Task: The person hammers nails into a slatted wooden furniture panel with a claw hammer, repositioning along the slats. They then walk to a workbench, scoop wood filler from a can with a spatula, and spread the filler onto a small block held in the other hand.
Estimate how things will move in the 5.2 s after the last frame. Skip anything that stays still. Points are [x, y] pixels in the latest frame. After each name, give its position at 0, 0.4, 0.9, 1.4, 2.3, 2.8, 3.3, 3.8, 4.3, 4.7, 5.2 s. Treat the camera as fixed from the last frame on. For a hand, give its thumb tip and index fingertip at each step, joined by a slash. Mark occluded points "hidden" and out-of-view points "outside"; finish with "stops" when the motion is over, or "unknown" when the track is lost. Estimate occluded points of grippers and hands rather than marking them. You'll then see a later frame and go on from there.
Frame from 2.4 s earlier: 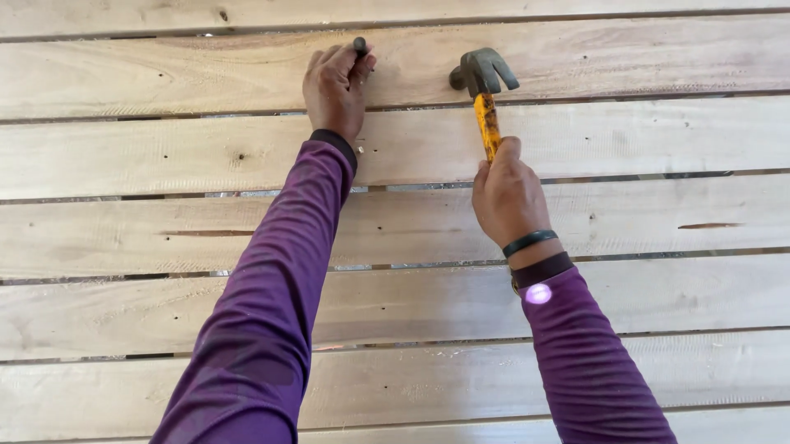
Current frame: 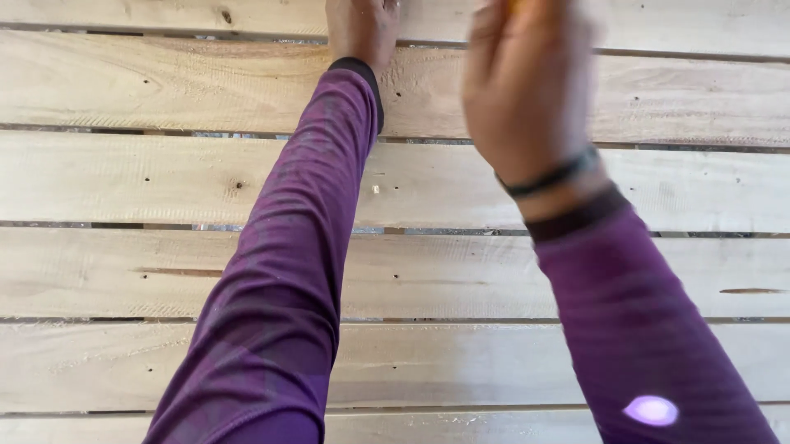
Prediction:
claw hammer with yellow handle: [513, 6] [624, 215] outside outside outside outside outside outside outside outside outside
dark metal nail punch: hidden outside [373, 403] outside outside outside outside outside outside outside outside
left hand: outside outside [390, 397]/[398, 413] outside outside outside outside outside outside outside outside
right hand: [483, 12]/[502, 13] [607, 260]/[623, 243] unknown

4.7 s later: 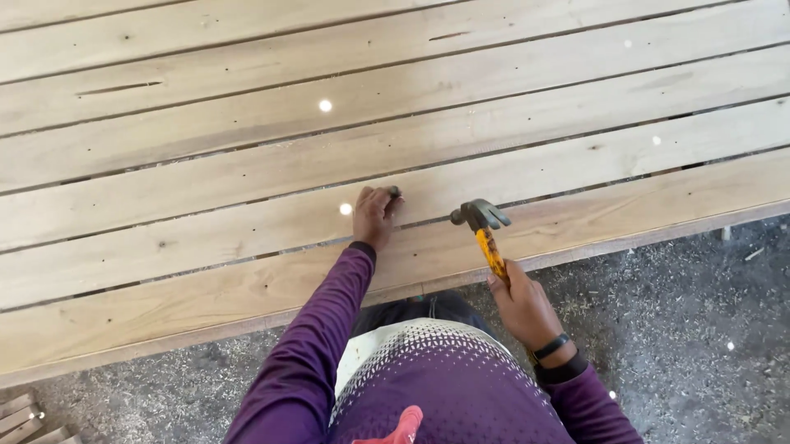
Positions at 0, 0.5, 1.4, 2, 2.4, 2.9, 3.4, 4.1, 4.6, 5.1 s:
claw hammer with yellow handle: [490, 249] [490, 198] [467, 177] [471, 80] [442, 115] [459, 111] outside [450, 58] [426, 3] outside
dark metal nail punch: [393, 195] [397, 193] [378, 130] [384, 131] [373, 123] [364, 73] [369, 76] [357, 18] stops
left hand: [401, 199]/[398, 195] [403, 196]/[400, 190] [385, 133]/[379, 132] [388, 134]/[384, 129] [380, 126]/[377, 125] [373, 77]/[369, 76] [376, 79]/[372, 74] [364, 21]/[359, 22] stops
right hand: [491, 274]/[495, 277] [479, 230]/[484, 230] [468, 200]/[472, 211] [454, 106]/[455, 90] [446, 146]/[456, 145] [459, 134]/[467, 136] [427, 22]/[437, 15] [449, 80]/[457, 79] [427, 26]/[438, 21] outside

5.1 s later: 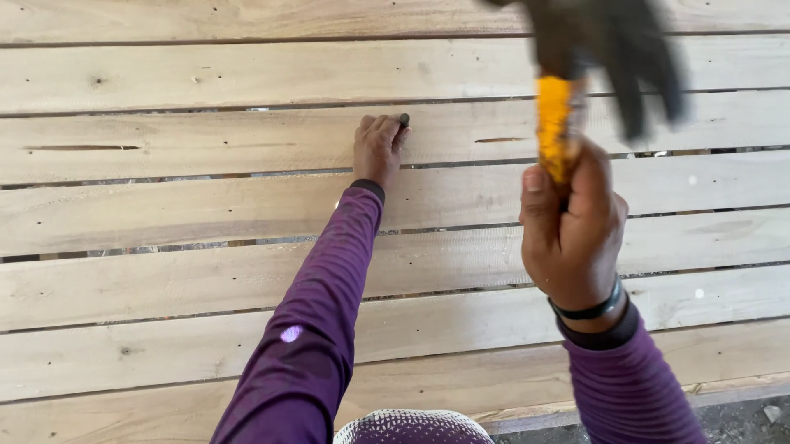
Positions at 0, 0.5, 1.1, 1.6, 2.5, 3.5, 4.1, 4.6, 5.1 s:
claw hammer with yellow handle: [557, 117] [496, 180] [489, 164] [434, 78] [481, 107] outside [496, 41] [485, 29] outside
dark metal nail punch: [402, 123] [386, 109] [393, 51] [396, 60] outside outside hidden hidden hidden
left hand: [407, 128]/[403, 122] [394, 111]/[391, 107] [398, 57]/[394, 51] [400, 62]/[397, 58] outside outside outside unknown
right hand: [521, 170]/[534, 146] [491, 207]/[501, 203] [487, 188]/[494, 185] [437, 106]/[450, 104] [476, 130]/[488, 129] [442, 2]/outside [490, 67]/[503, 71] [482, 54]/[493, 58] outside

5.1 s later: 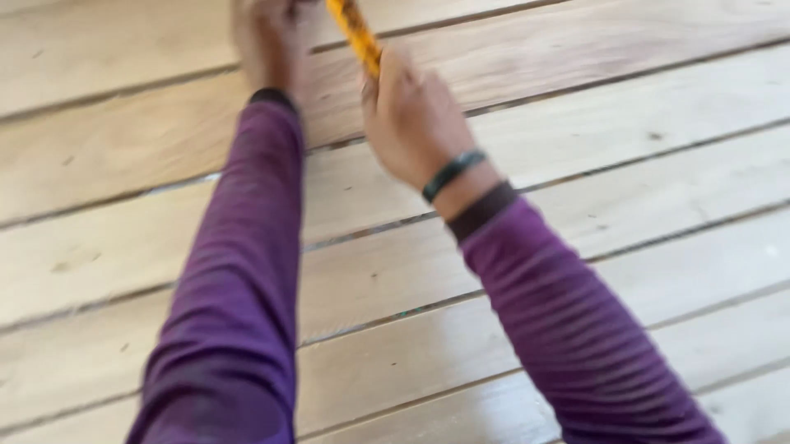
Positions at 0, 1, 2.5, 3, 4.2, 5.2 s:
claw hammer with yellow handle: [354, 27] outside outside outside outside outside
dark metal nail punch: hidden outside outside outside outside [662, 416]
left hand: outside outside outside outside outside [672, 423]/[666, 417]
right hand: [369, 71]/[383, 66] outside outside outside outside outside

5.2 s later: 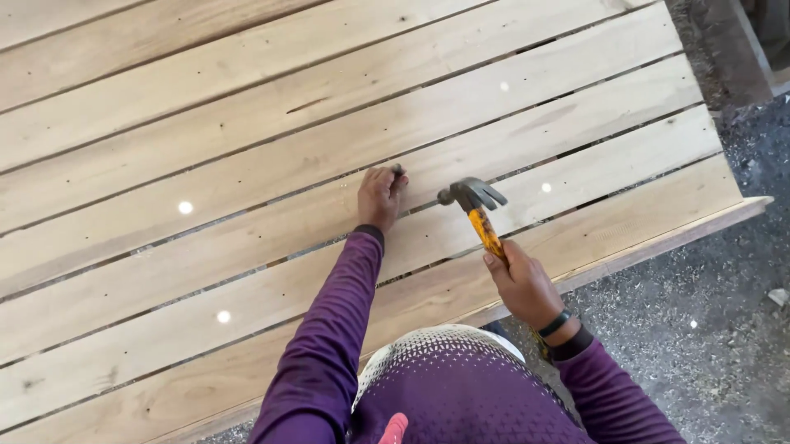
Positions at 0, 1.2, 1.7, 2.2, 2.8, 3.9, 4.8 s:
claw hammer with yellow handle: [484, 228] [480, 193] [489, 184] [473, 87] [460, 135] [402, 37] [418, 51]
dark metal nail punch: [396, 173] [397, 178] [367, 106] [374, 110] [348, 95] [357, 55] outside
left hand: [404, 176]/[400, 173] [403, 177]/[399, 174] [376, 108]/[373, 106] [382, 114]/[379, 109] [358, 91]/[357, 90] [364, 58]/[359, 50] outside
right hand: [488, 253]/[493, 258] [481, 220]/[490, 221] [490, 204]/[496, 212] [472, 123]/[478, 115] [459, 153]/[466, 149] [403, 54]/[414, 46] [421, 69]/[431, 71]

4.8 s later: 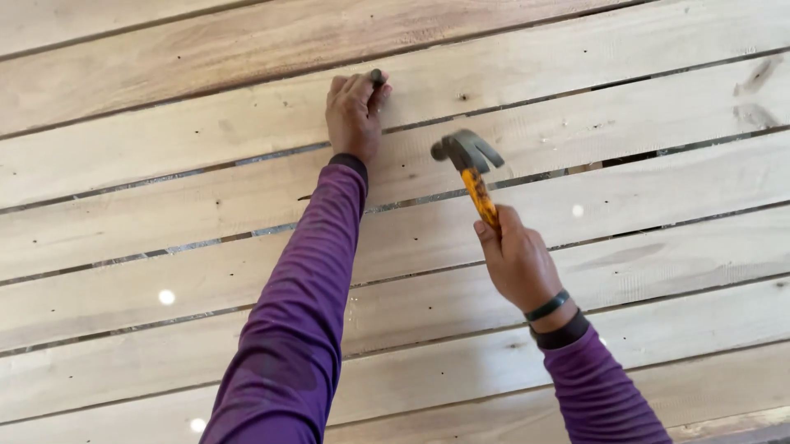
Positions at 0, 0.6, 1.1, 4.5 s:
claw hammer with yellow handle: [479, 194] [424, 100] [487, 133] outside
dark metal nail punch: [377, 80] [379, 90] [348, 5] hidden
left hand: [386, 86]/[383, 77] [390, 87]/[386, 80] [358, 9]/[356, 8] outside
right hand: [479, 223]/[491, 220] [432, 132]/[451, 128] [484, 160]/[500, 157] outside

